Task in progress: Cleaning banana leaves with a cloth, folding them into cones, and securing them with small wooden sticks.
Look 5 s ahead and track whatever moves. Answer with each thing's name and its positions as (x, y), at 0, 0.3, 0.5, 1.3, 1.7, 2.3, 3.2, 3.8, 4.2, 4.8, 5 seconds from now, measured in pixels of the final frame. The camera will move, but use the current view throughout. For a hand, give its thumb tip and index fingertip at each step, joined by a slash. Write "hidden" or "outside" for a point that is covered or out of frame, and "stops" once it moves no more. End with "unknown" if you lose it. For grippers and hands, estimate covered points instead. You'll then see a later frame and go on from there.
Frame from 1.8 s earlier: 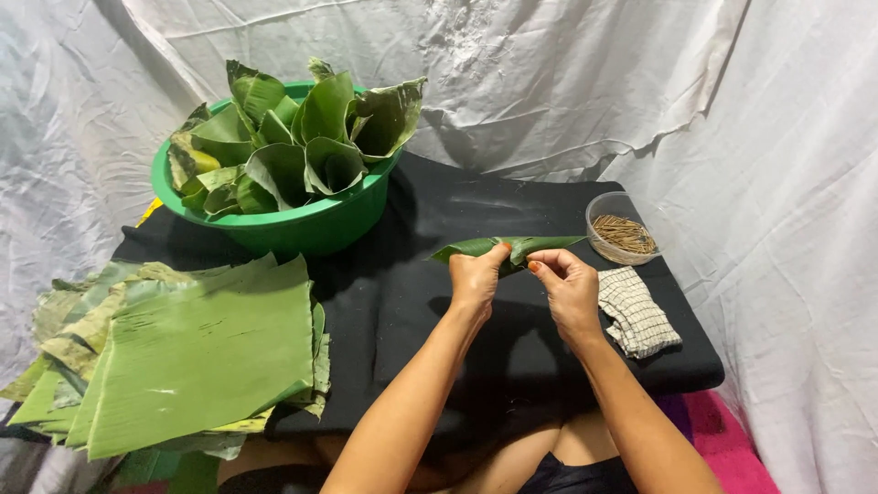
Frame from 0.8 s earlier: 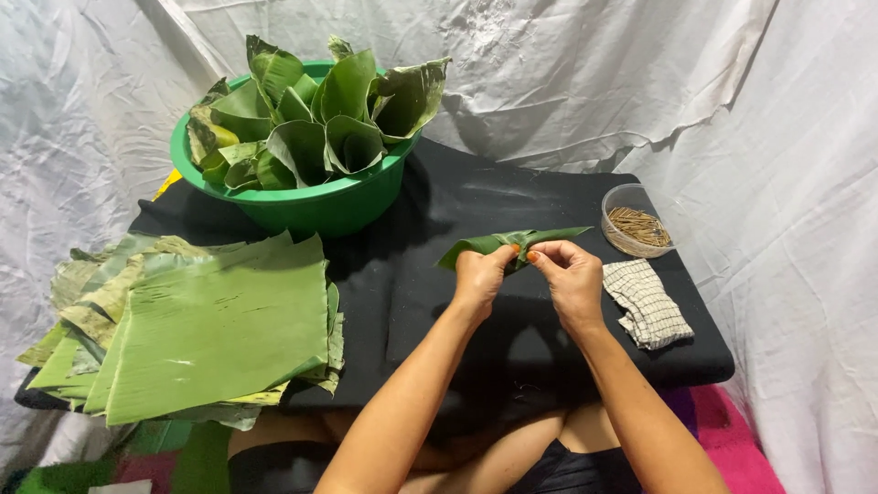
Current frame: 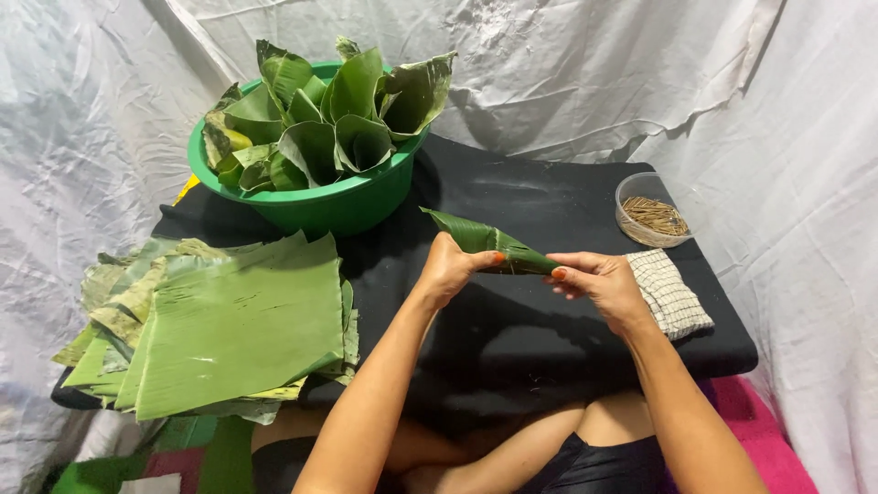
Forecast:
rolled banana leaf cone: (490, 244) (490, 255) (490, 254) (488, 245) (458, 248) (484, 279) (493, 262) (452, 219) (430, 168) (403, 149) (385, 142)
pale banana leaf cone: (309, 152) (309, 152) (309, 152) (309, 152) (309, 152) (309, 152) (309, 152) (309, 152) (306, 139) (299, 136) (290, 135)
left hand: (506, 259)/(499, 244) (484, 258)/(480, 245) (468, 250)/(465, 243) (462, 247)/(422, 213) (468, 251)/(434, 224) (488, 303)/(483, 243) (424, 264)/(427, 262) (374, 219)/(364, 207) (338, 173)/(334, 153) (318, 151)/(322, 154) (302, 137)/(306, 142)
right hand: (556, 272)/(553, 255) (562, 279)/(556, 265) (566, 275)/(561, 262) (544, 298)/(553, 286) (517, 314)/(517, 303) (522, 257)/(515, 257) (544, 252)/(535, 244) (508, 217)/(493, 203) (494, 171)/(481, 157) (467, 156)/(460, 139) (454, 149)/(448, 134)

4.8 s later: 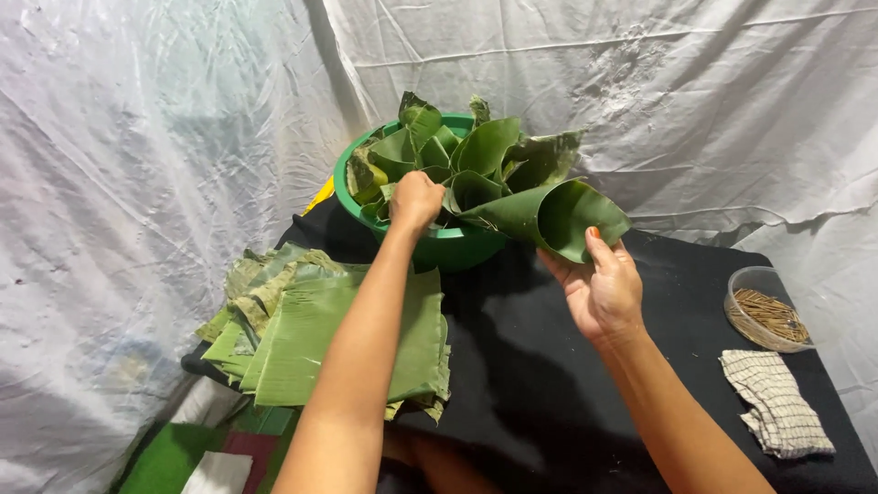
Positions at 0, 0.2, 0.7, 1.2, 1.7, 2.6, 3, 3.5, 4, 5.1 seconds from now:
rolled banana leaf cone: (549, 218) (535, 210) (576, 202) (509, 175) (526, 174) (522, 173) (535, 176) stops
flat banana leaf sheet: (329, 336) (329, 336) (329, 336) (329, 336) (329, 336) (329, 336) (329, 336) (329, 336) (352, 360) (421, 371)
pale banana leaf cone: (434, 181) (427, 179) (409, 174) (391, 169) (397, 185) (400, 172) (409, 186) stops
left hand: (438, 193)/(440, 196) (428, 179)/(430, 184) (412, 170)/(419, 173) (412, 175)/(419, 176) (409, 212)/(427, 207) (419, 212)/(414, 209) (408, 224)/(404, 220) (340, 282)/(337, 270) (310, 344)/(291, 326) (336, 312)/(342, 302)
right hand: (596, 229)/(589, 210) (585, 221)/(580, 204) (633, 209)/(628, 191) (535, 177)/(526, 163) (555, 176)/(548, 169) (536, 185)/(539, 177) (540, 219)/(552, 207) (442, 311)/(446, 288) (432, 366)/(429, 337) (510, 380)/(508, 343)

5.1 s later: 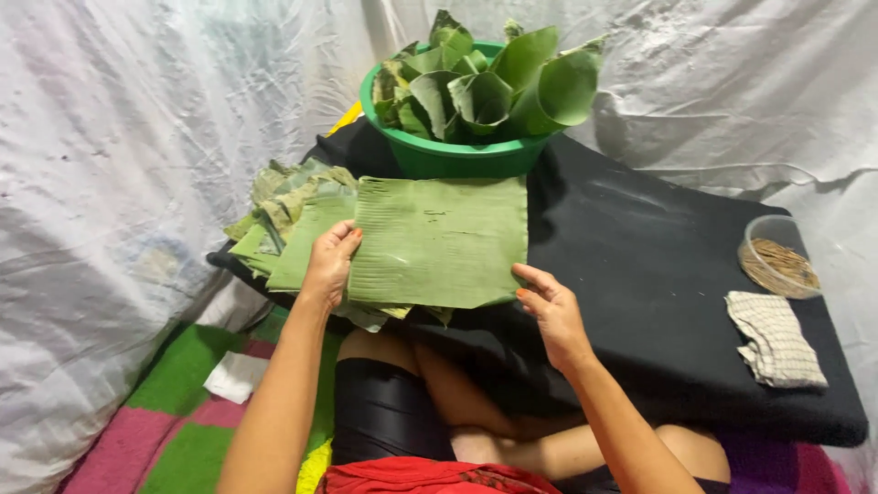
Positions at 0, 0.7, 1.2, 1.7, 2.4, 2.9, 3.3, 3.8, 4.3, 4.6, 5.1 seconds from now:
flat banana leaf sheet: (439, 242) (614, 271) (627, 295) (620, 293) (618, 291) (622, 287) (622, 288) (618, 286) (633, 287) (623, 289) (626, 284)
white checkered cloth: (774, 339) (774, 339) (763, 331) (672, 292) (666, 314) (625, 289) (623, 265) (647, 263) (575, 251) (644, 261) (586, 273)
left hand: (356, 231)/(362, 223) (529, 261)/(537, 226) (546, 285)/(559, 266) (546, 282)/(556, 262) (546, 290)/(554, 269) (545, 290)/(551, 269) (544, 288)/(553, 267) (543, 287)/(552, 268) (544, 287)/(551, 271) (545, 291)/(552, 273) (545, 290)/(549, 266)
right hand: (515, 295)/(515, 265) (681, 334)/(689, 306) (744, 354)/(760, 328) (702, 333)/(680, 301) (688, 345)/(665, 324) (642, 320)/(619, 298) (639, 294)/(620, 270) (653, 291)/(635, 268) (589, 274)/(567, 258) (651, 288)/(631, 268) (600, 306)/(575, 287)

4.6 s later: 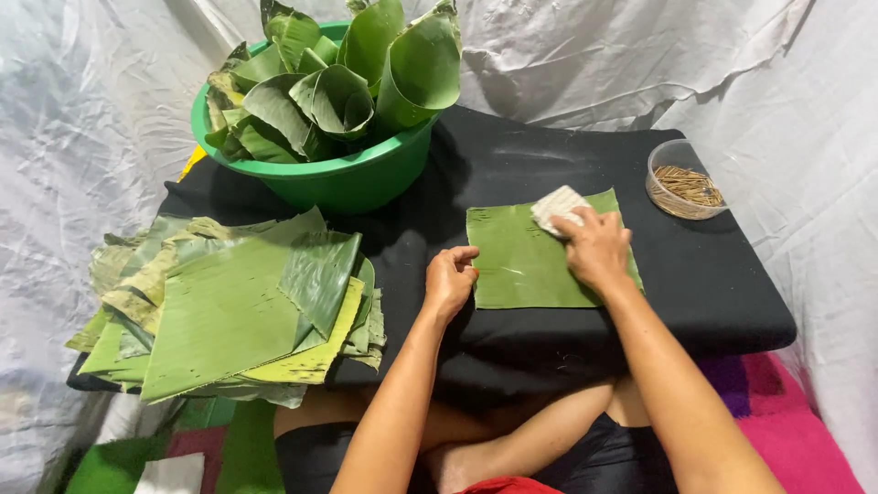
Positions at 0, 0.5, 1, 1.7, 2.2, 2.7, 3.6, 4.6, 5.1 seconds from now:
white checkered cloth: (562, 213) (510, 244) (555, 245) (584, 256) (514, 224) (553, 206) (516, 243) (549, 253) (508, 248)
right hand: (575, 239)/(551, 225) (532, 275)/(503, 263) (577, 276)/(550, 260) (605, 289)/(581, 276) (535, 245)/(511, 237) (574, 235)/(550, 217) (537, 269)/(509, 251) (565, 284)/(543, 263) (528, 272)/(505, 258)

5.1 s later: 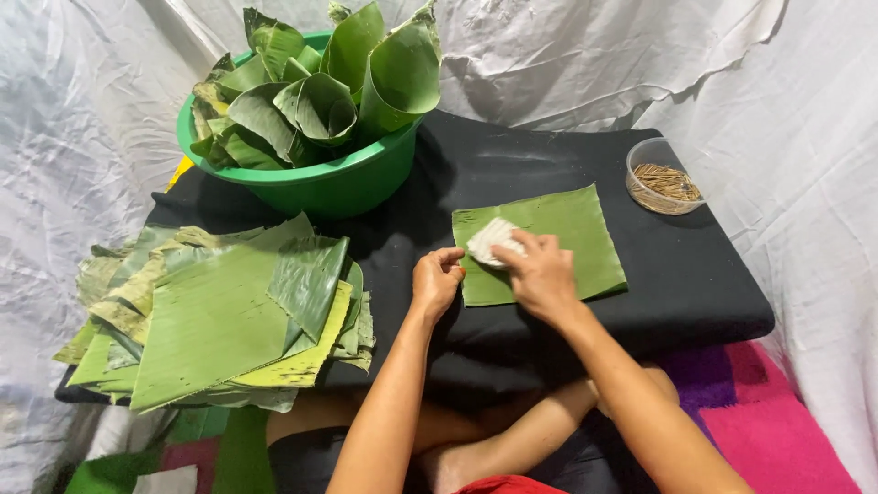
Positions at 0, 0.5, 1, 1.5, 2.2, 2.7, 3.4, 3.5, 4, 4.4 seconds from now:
white checkered cloth: (495, 243) (567, 210) (509, 251) (509, 251) (526, 223) (531, 218) (552, 240) (523, 240) (583, 247) (530, 228)
left hand: (465, 274)/(464, 255) (464, 273)/(465, 254) (465, 276)/(465, 255) (466, 277)/(466, 257) (540, 257)/(549, 235) (534, 250)/(552, 230) (558, 269)/(569, 259) (525, 272)/(540, 259) (580, 279)/(597, 268) (532, 258)/(547, 248)
right hand: (515, 266)/(492, 254) (579, 240)/(561, 222) (566, 235)/(563, 216) (600, 219)/(611, 196) (605, 218)/(600, 208) stops

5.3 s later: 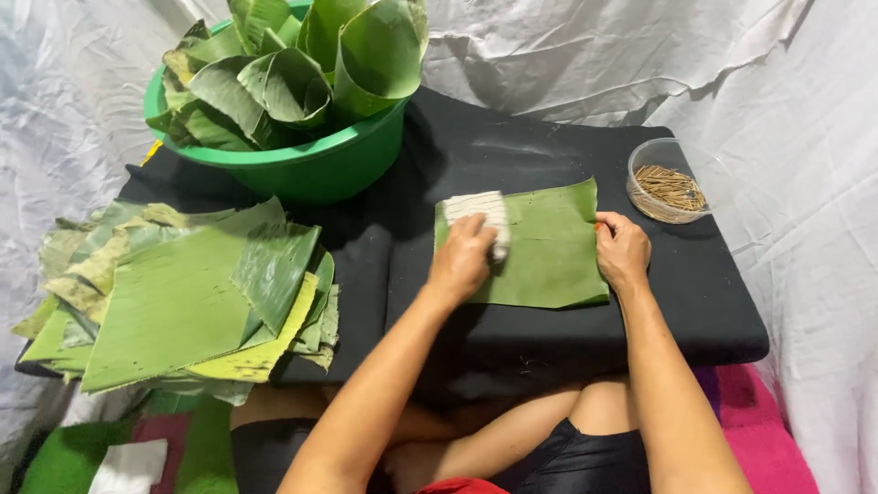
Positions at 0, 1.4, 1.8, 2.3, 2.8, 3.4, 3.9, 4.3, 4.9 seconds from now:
white checkered cloth: (477, 221) (460, 218) (546, 231) (448, 232) (544, 238) (498, 233) (503, 242) (500, 235) (632, 246)
left hand: (476, 249)/(493, 240) (460, 246)/(476, 238) (547, 259)/(560, 255) (449, 260)/(464, 250) (543, 270)/(557, 264) (495, 264)/(513, 254) (440, 253)/(429, 220) (448, 258)/(443, 238) (434, 248)/(445, 235)
right hand: (598, 229)/(591, 218) (598, 231)/(593, 220) (599, 229)/(592, 220) (599, 232)/(592, 221) (601, 230)/(594, 219) (598, 230)/(591, 220) (600, 229)/(596, 211) (477, 254)/(499, 233) (624, 265)/(650, 226)

